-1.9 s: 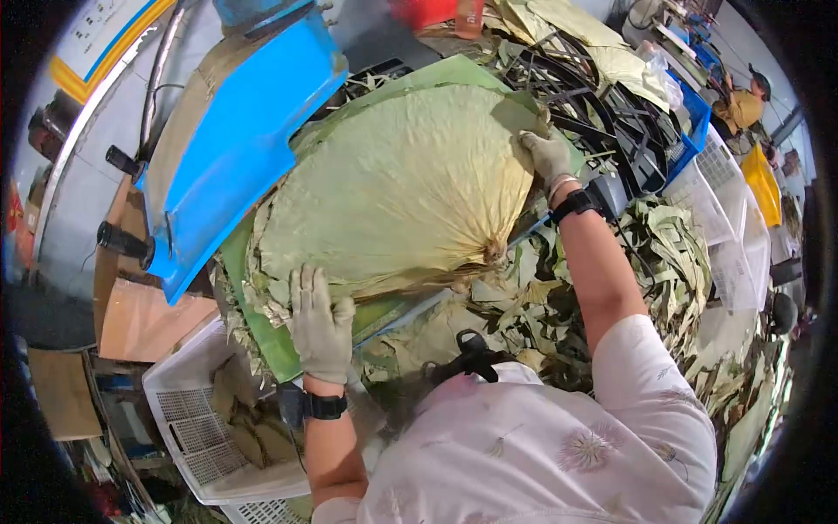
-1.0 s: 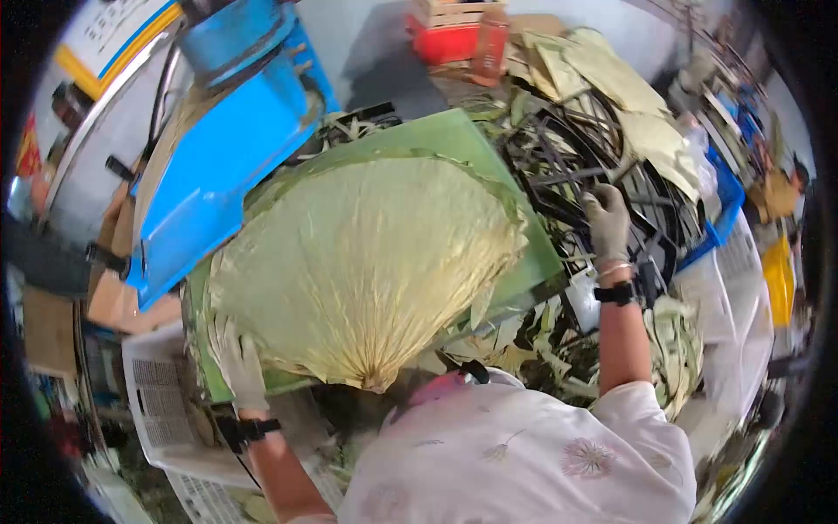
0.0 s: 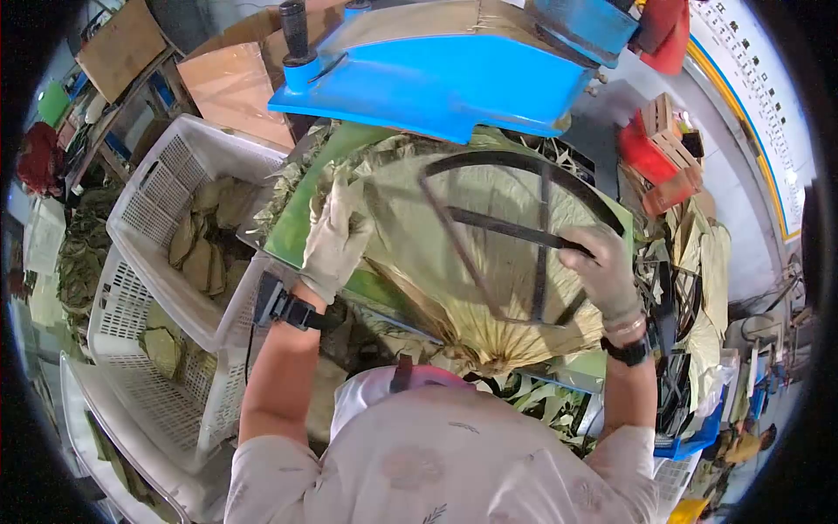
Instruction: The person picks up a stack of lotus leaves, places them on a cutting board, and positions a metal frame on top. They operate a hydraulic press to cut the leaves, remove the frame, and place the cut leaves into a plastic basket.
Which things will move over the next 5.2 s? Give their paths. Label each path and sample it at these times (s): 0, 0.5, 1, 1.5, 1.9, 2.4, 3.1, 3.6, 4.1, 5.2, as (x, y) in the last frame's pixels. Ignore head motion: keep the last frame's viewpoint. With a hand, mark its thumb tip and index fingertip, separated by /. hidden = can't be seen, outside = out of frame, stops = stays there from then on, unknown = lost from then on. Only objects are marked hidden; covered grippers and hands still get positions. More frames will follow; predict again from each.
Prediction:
stack of dried lotus leaves: (465, 249) (442, 244) (538, 262) (531, 257) (534, 264) (534, 264) (526, 251) (536, 257) (535, 257) (519, 237)
black fan-shaped metal cutting frame: (524, 236) (451, 221) (445, 217) (438, 214) (438, 214) (438, 214) (446, 211) (455, 204) (453, 207) (442, 206)
black fan-shaped metal cutting frame: (657, 304) (657, 304) (657, 304) (650, 291) (646, 269) (577, 257) (577, 255) (574, 259) (570, 262) (559, 258)
left hand: (363, 225)/(341, 177) (362, 227)/(334, 175) (342, 228)/(333, 183) (324, 218)/(318, 180) (336, 223)/(327, 183) (419, 253)/(412, 204) (470, 293)/(462, 288) (477, 281)/(469, 276) (476, 290)/(472, 280) (346, 218)/(333, 174)
right hand: (562, 257)/(569, 238) (485, 230)/(485, 209) (620, 288)/(627, 277) (642, 309)/(644, 308) (650, 304)/(658, 291) (584, 292)/(593, 280) (587, 290)/(596, 278) (587, 291)/(594, 281) (582, 294)/(586, 282) (615, 304)/(632, 285)

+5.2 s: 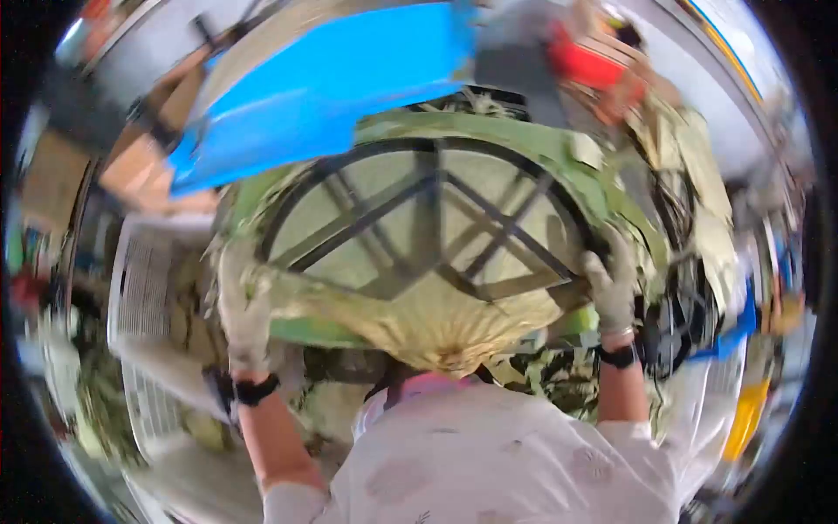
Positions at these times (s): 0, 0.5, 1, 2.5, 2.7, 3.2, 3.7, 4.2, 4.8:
stack of dried lotus leaves: (426, 242) (482, 246) (446, 238) (628, 301) stops
black fan-shaped metal cutting frame: (508, 225) (509, 229) (511, 228) (541, 247) (563, 242) hidden hidden hidden hidden
blue hydraulic press swing arm: (314, 85) (314, 85) (314, 85) (421, 197) (499, 207) (497, 205) (485, 182) (473, 180) (382, 188)
left hand: (265, 280)/(237, 244) (271, 275)/(258, 237) (154, 158)/(149, 146) (568, 336)/(541, 295) (524, 401)/(460, 304) (436, 355)/(413, 292) (441, 343)/(441, 312) (429, 344)/(417, 303) (144, 223)/(164, 220)
right hand: (589, 258)/(604, 227) (576, 284)/(604, 239) (580, 288)/(602, 238) (574, 282)/(603, 239) (605, 278)/(624, 248) (712, 253)/(678, 231) (698, 220)/(668, 209) (685, 230)/(656, 218) (498, 356)/(449, 321)

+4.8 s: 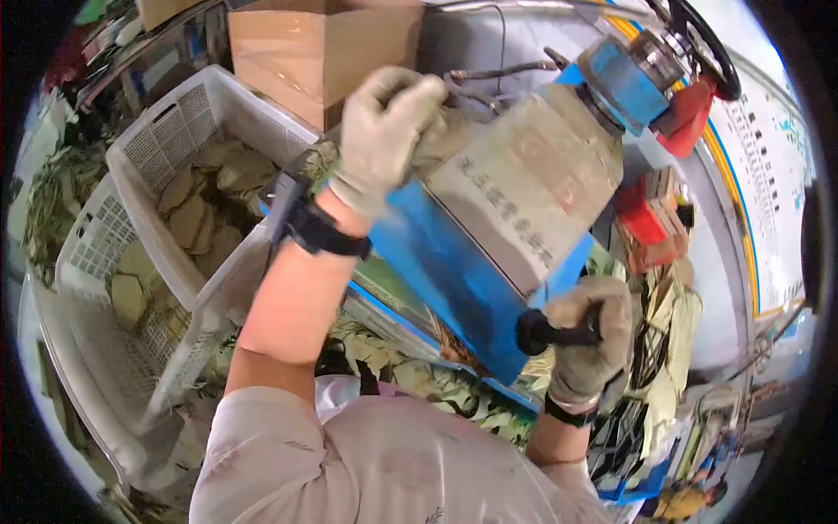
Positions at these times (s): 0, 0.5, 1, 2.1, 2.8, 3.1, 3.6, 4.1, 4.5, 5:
black fan-shaped metal cutting frame: hidden (557, 295) (557, 295) (557, 295) (557, 295) (557, 295) (557, 295) (549, 322) (557, 321) (635, 348)
blue hydraulic press swing arm: (511, 210) (474, 187) (474, 181) (483, 97) stops
bunch of lotus leaf offcuts: hidden hidden hidden (466, 311) (534, 251) (648, 335) (589, 516) (562, 512) stops
left hand: (434, 85)/(438, 100) (379, 50)/(391, 64) (374, 24)/(393, 59) (390, 270)/(397, 275) (487, 236)/(488, 217) (519, 339)/(534, 308) (517, 339)/(526, 305) (524, 373)/(533, 329) (524, 378)/(530, 340) (509, 324)/(502, 282)
right hand: (625, 308)/(587, 293) (526, 233)/(479, 223) (517, 307)/(542, 260) (507, 349)/(546, 314) (576, 344)/(585, 327) (652, 409)/(647, 394) outside (557, 356)/(570, 342) (554, 355)/(560, 348) (622, 357)/(626, 356)

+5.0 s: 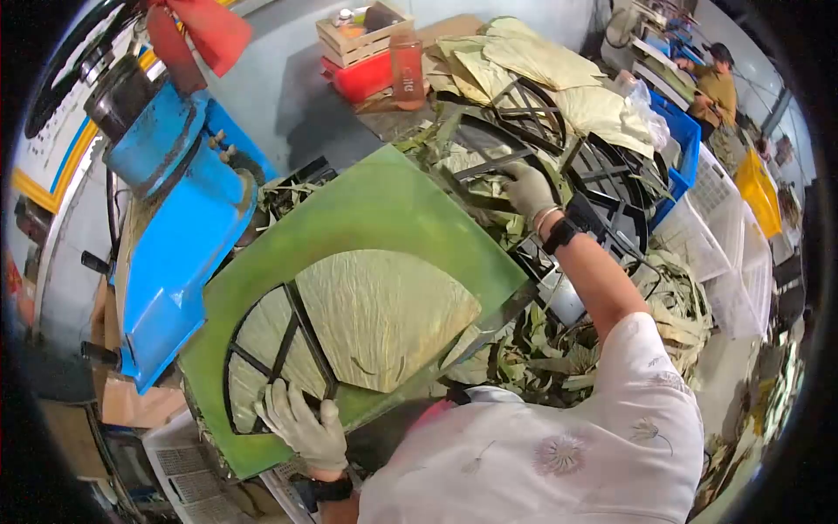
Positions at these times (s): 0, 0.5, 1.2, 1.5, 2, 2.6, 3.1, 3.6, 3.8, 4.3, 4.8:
stack of dried lotus leaves: (354, 327) (354, 327) (354, 327) (354, 327) (346, 337) (346, 336) (298, 358) (306, 386) (305, 419) (268, 379) (333, 378)
black fan-shaped metal cutting frame: (278, 360) (278, 360) (267, 366) (461, 205) (498, 174) (504, 193) stops
left hand: (336, 399)/(296, 385) (329, 399)/(286, 384) (339, 436)/(277, 411) (322, 419)/(279, 397) (323, 412)/(280, 397) (384, 392)/(366, 376) (283, 448)/(284, 439) (277, 483)/(282, 469) (295, 486)/(285, 470) (273, 469)/(254, 445) (291, 439)/(285, 419)
right hand: (499, 180)/(502, 170) (324, 273)/(309, 252) (316, 352)/(309, 344) (488, 220)/(490, 207) (507, 199)/(512, 180) (406, 311)/(400, 269) (287, 356)/(271, 325) (256, 374)/(259, 332) (283, 417)/(287, 387) (312, 421)/(298, 392) (359, 392)/(341, 378)

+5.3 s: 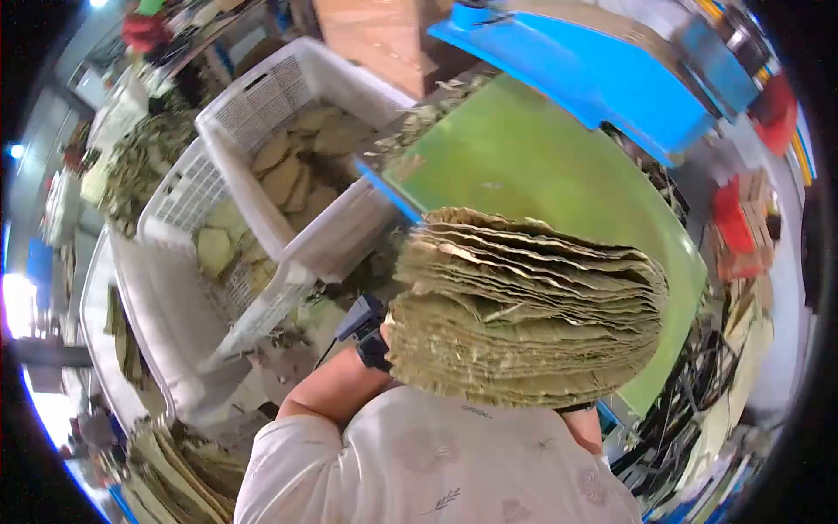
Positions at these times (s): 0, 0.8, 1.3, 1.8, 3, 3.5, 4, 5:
stack of dried lotus leaves: (524, 308) (185, 232) (210, 281) (233, 286) stops
left hand: (469, 288)/(488, 258) (197, 255)/(199, 249) (219, 280)/(225, 276) (206, 270)/(205, 275) unknown
right hand: (587, 342)/(568, 309) (413, 216)/(426, 193) (402, 172)/(422, 156) (251, 170)/(257, 151) unknown

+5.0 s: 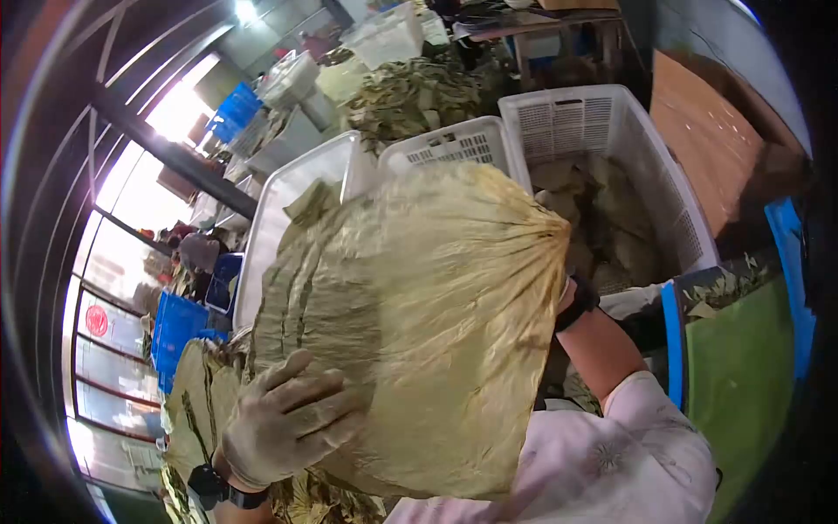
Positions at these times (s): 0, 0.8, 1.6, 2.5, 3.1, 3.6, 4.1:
stack of whole dried lotus leaves: (412, 327) (538, 178) (656, 168) (765, 390) hidden hidden (728, 461)
left hand: (341, 425)/(355, 420) (501, 260)/(511, 231) (604, 272)/(603, 277) (703, 433)/(716, 424) (719, 467)/(737, 457) (713, 443)/(722, 437) (737, 438)/(752, 414)
right hand: (552, 202)/(492, 197) (621, 236)/(609, 208) (601, 278)/(612, 253) (651, 513)/(676, 489) unknown

